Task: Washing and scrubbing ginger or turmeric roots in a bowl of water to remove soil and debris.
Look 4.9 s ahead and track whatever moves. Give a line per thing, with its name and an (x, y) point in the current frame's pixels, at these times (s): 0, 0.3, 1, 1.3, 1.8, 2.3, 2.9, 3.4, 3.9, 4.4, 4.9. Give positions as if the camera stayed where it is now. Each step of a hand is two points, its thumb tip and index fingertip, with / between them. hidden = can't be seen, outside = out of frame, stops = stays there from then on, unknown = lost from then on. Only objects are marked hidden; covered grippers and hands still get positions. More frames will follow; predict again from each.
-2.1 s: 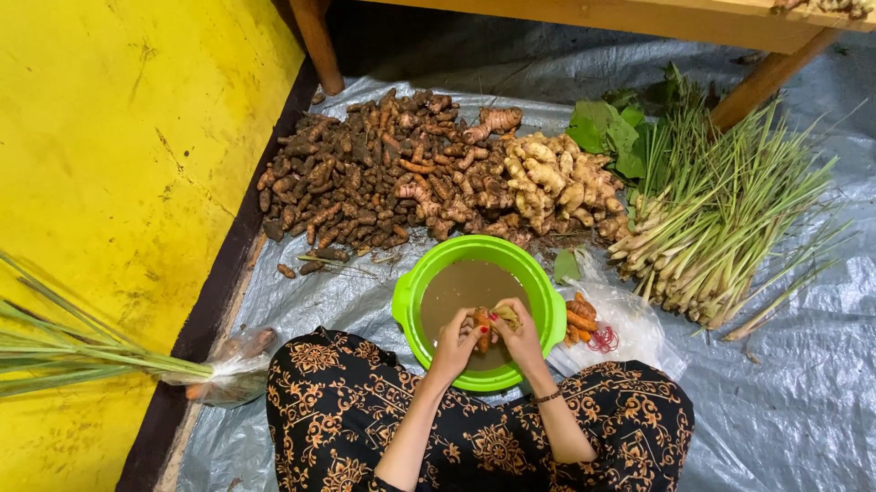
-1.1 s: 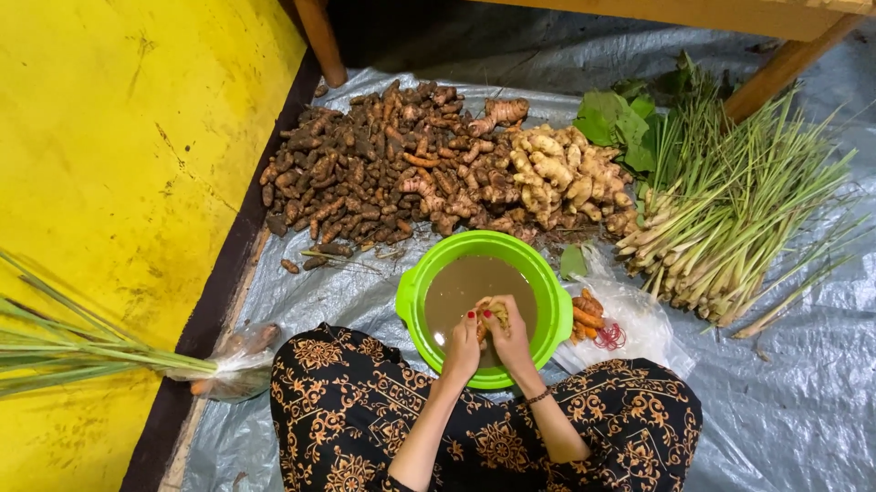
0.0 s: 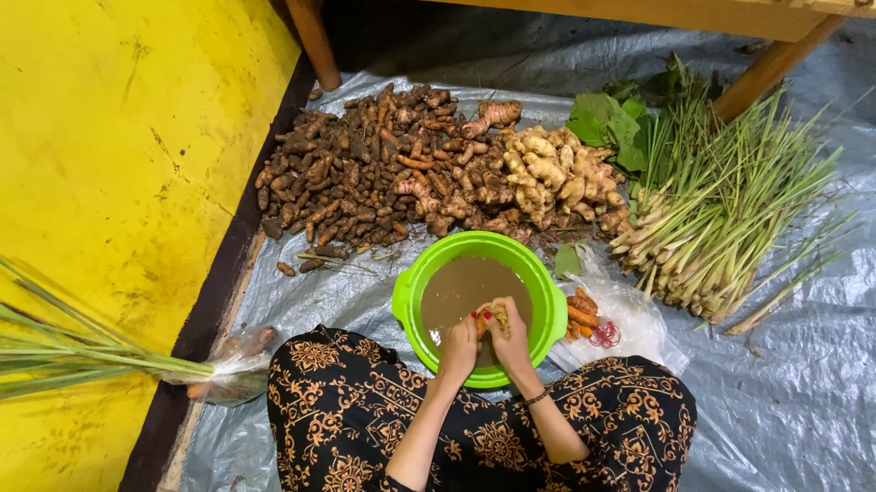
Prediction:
yellowish scrubbing sponge: (498, 316) (508, 311) (497, 316) (510, 309) (503, 312) (499, 316) (513, 315) (512, 313) (509, 310) (500, 313) (515, 309)
left hand: (471, 316)/(483, 338) (480, 318)/(486, 339) (475, 321)/(480, 349) (482, 325)/(485, 351) (480, 324)/(482, 351) (476, 325)/(478, 348) (481, 326)/(481, 336) (489, 332)/(485, 315) (486, 327)/(484, 327) (468, 319)/(476, 330) (494, 327)/(484, 316)
right hand: (489, 313)/(489, 309) (501, 308)/(501, 305) (485, 317)/(487, 311) (498, 308)/(502, 306) (488, 311)/(493, 306) (481, 319)/(487, 314) (501, 301)/(504, 307) (504, 299)/(509, 302) (497, 304)/(500, 304) (485, 311)/(491, 309) (505, 299)/(507, 302)

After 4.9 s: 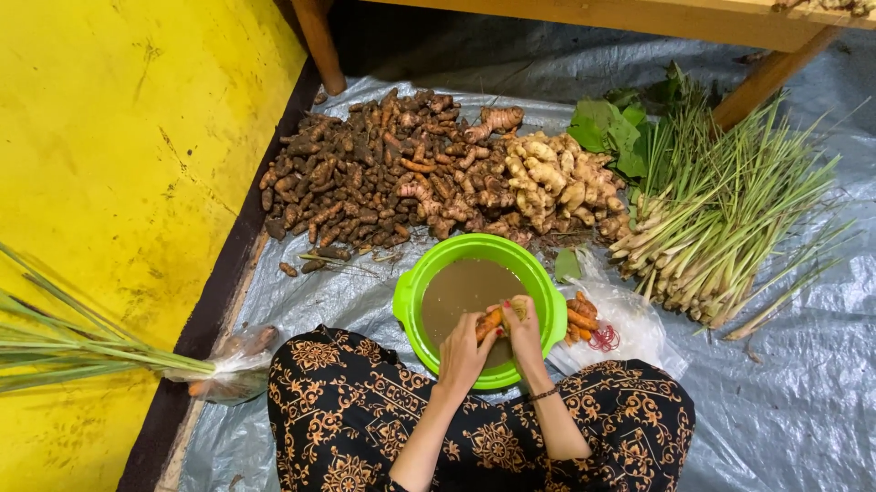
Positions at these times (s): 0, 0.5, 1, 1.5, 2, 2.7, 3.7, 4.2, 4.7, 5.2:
yellowish scrubbing sponge: (515, 310) (503, 314) (506, 314) (498, 313) (493, 318) (496, 319) (504, 315) (486, 316) (502, 314) (508, 307)
left hand: (494, 328)/(484, 316) (466, 315)/(484, 316) (490, 328)/(486, 326) (467, 312)/(482, 317) (468, 319)/(483, 343) (470, 320)/(482, 340) (481, 327)/(485, 348) (462, 318)/(474, 347) (469, 324)/(482, 345) (475, 328)/(484, 346)
right hand: (505, 300)/(507, 303) (497, 301)/(491, 290) (496, 314)/(491, 304) (487, 315)/(483, 294) (486, 318)/(484, 311) (481, 316)/(480, 314) (497, 313)/(494, 310) (487, 319)/(480, 312) (494, 309)/(491, 306) (502, 302)/(501, 302)

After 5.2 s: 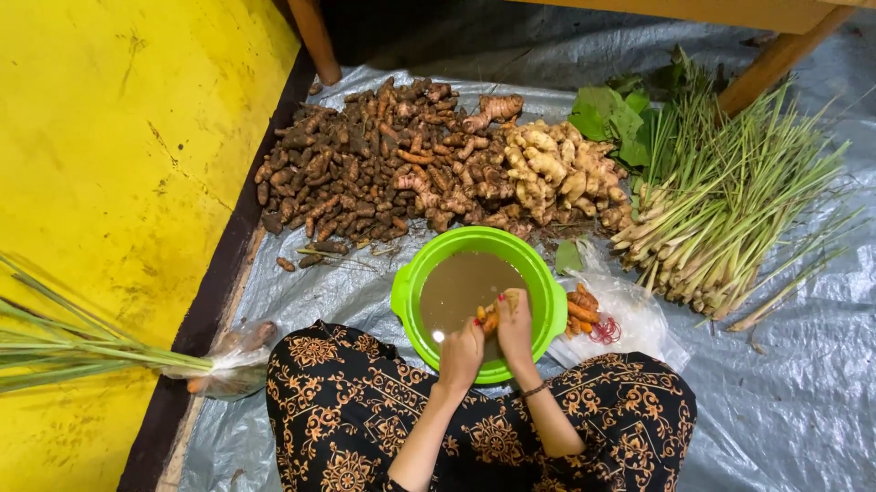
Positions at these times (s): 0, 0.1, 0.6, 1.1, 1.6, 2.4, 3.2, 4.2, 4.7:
yellowish scrubbing sponge: (508, 301) (509, 304) (502, 306) (489, 311) (496, 312) (508, 309) (505, 317) stops
left hand: (474, 321)/(483, 339) (474, 320)/(484, 344) (463, 314)/(477, 341) (461, 312)/(477, 334) (464, 314)/(480, 339) (466, 317)/(487, 344) (473, 324)/(478, 349) (473, 313)/(466, 323) (462, 308)/(461, 335)
right hand: (502, 295)/(500, 296) (511, 295)/(508, 296) (495, 302)/(493, 299) (481, 309)/(481, 306) (483, 310)/(485, 306) (502, 302)/(493, 304) (498, 307)/(491, 314) (499, 304)/(492, 313) (502, 295)/(480, 306)

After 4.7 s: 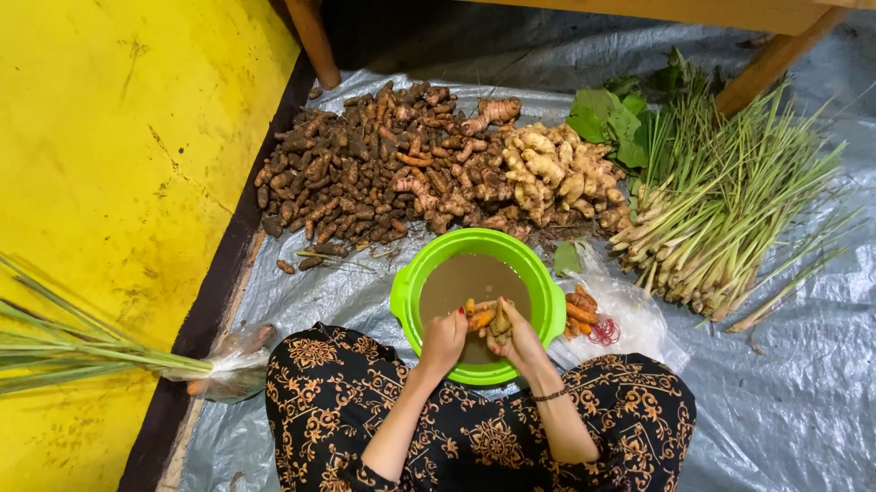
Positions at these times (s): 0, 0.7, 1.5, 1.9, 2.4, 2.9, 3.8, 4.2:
orange turmeric root: (478, 317) (470, 319) (475, 305) (468, 320) (471, 327) (466, 331) (460, 332) (476, 329)
yellowish scrubbing sponge: (500, 320) (489, 315) (488, 330) (504, 310) (486, 324) (478, 320) (473, 326) (494, 316)
left hand: (461, 310)/(461, 337) (466, 325)/(475, 358) (477, 310)/(470, 292) (461, 312)/(471, 303) (458, 316)/(479, 312) (454, 317)/(472, 310) (457, 324)/(477, 326) (476, 328)/(482, 323)
right hand: (501, 297)/(479, 309) (483, 306)/(484, 314) (491, 305)/(480, 314) (508, 299)/(513, 292) (488, 306)/(479, 310) (467, 327)/(469, 298) (462, 327)/(458, 316) (485, 305)/(480, 309)

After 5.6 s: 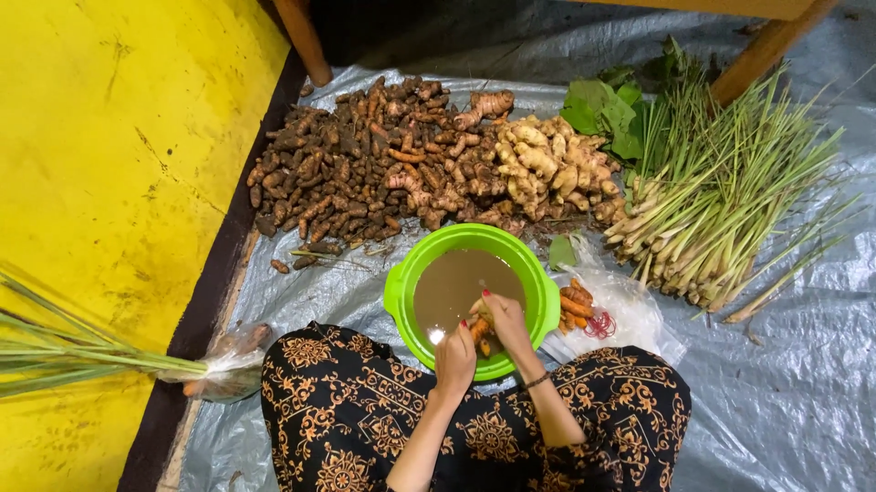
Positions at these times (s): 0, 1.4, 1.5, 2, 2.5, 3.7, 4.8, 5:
orange turmeric root: (478, 328) (468, 317) (464, 315) (447, 315) (461, 321) (463, 320) (444, 311) (445, 315)
yellowish scrubbing sponge: (483, 309) (497, 308) (492, 304) (466, 318) (477, 316) (479, 321) (457, 340) (460, 341)
left hand: (466, 325)/(472, 349) (466, 306)/(470, 319) (463, 303)/(466, 315) (449, 306)/(449, 320) (469, 312)/(461, 329) (451, 296)/(456, 297) (440, 295)/(453, 290) (440, 292)/(449, 293)
right hand: (482, 295)/(472, 316) (509, 286)/(499, 286) (503, 293)/(504, 285) (463, 317)/(456, 303) (482, 297)/(468, 326) (487, 301)/(472, 313) (450, 353)/(448, 325) (453, 354)/(447, 328)

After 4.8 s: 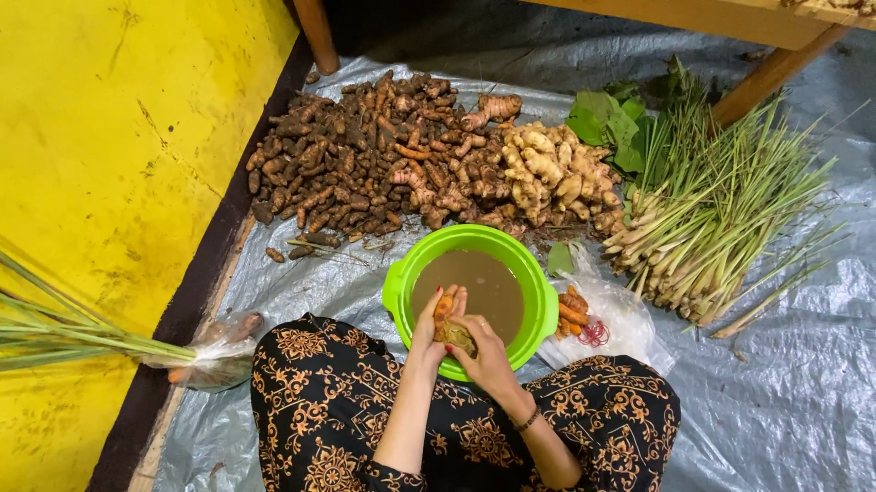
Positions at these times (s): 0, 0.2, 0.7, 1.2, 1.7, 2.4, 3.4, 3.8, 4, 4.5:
orange turmeric root: (443, 307) (443, 311) (460, 335) (461, 337) (455, 314) (462, 331) (457, 316) (457, 341) (455, 336) (465, 335)
yellowish scrubbing sponge: (457, 336) (460, 337) (480, 320) (473, 312) (459, 334) (477, 316) (458, 345) (472, 329) (463, 325) (477, 312)
left hand: (441, 290)/(453, 287) (440, 288)/(449, 289) (461, 304)/(467, 314) (462, 307)/(468, 314) (453, 298)/(459, 296) (453, 302)/(456, 299) (453, 304)/(456, 298) (456, 312)/(461, 314) (460, 301)/(464, 298) (456, 299)/(462, 295)
right hand: (449, 349)/(449, 320) (452, 349)/(448, 324) (475, 316)/(467, 311) (467, 313)/(461, 306) (455, 334)/(448, 325) (471, 316)/(464, 307) (457, 348)/(449, 334) (462, 322)/(455, 323) (459, 346)/(449, 334) (476, 314)/(467, 304)

